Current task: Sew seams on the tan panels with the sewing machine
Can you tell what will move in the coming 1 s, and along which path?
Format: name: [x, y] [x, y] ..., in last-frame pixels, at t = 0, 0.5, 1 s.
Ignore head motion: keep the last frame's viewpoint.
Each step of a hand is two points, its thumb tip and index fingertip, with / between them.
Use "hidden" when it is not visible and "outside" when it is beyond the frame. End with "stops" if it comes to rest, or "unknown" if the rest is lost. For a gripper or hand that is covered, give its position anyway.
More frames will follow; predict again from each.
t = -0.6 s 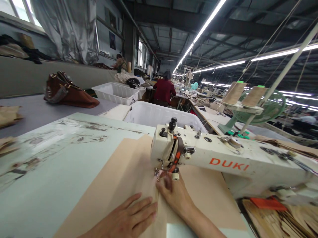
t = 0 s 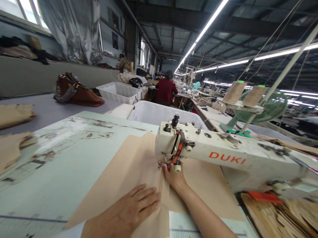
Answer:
tan fabric panel with zipper: [161, 185] [160, 181] [162, 170]
left hand: outside/[163, 209] [149, 234]/[161, 196] [153, 213]/[163, 176]
right hand: [166, 164]/[164, 162] [167, 170]/[163, 167] [172, 168]/[166, 168]

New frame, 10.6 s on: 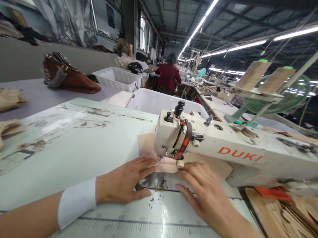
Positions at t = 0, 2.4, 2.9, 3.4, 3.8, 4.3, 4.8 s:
tan fabric panel with zipper: [184, 162] hidden outside outside outside outside outside

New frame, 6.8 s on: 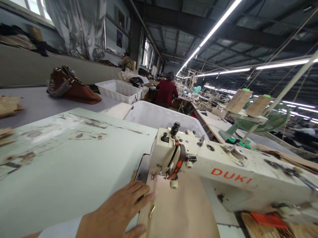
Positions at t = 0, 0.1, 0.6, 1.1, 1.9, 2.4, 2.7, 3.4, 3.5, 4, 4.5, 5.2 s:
tan fabric panel with zipper: [179, 208] [179, 208] [177, 201] [180, 207] [177, 219] [176, 216] [179, 215] [178, 198] [178, 196] [177, 189] stops
left hand: [140, 228]/[155, 199] [142, 225]/[155, 195] [143, 210]/[157, 189] [132, 225]/[155, 214] outside/[152, 222] outside/[153, 217] outside/[152, 217] outside/[155, 203] [138, 235]/[156, 198] [142, 219]/[158, 191] [144, 218]/[157, 187] [147, 218]/[159, 186]

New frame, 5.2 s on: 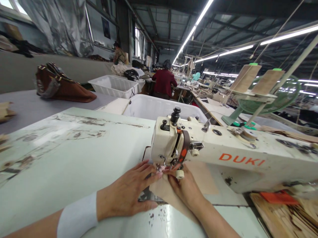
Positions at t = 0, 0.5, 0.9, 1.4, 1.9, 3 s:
tan fabric panel with zipper: [183, 178] [182, 179] [185, 194] [185, 210] [187, 198] [188, 199]
left hand: [155, 208]/[165, 176] [157, 206]/[164, 176] [154, 190]/[163, 177] [150, 193]/[160, 178] [148, 189]/[161, 176] [149, 186]/[161, 175]
right hand: [171, 174]/[164, 174] [173, 169]/[170, 169] unknown

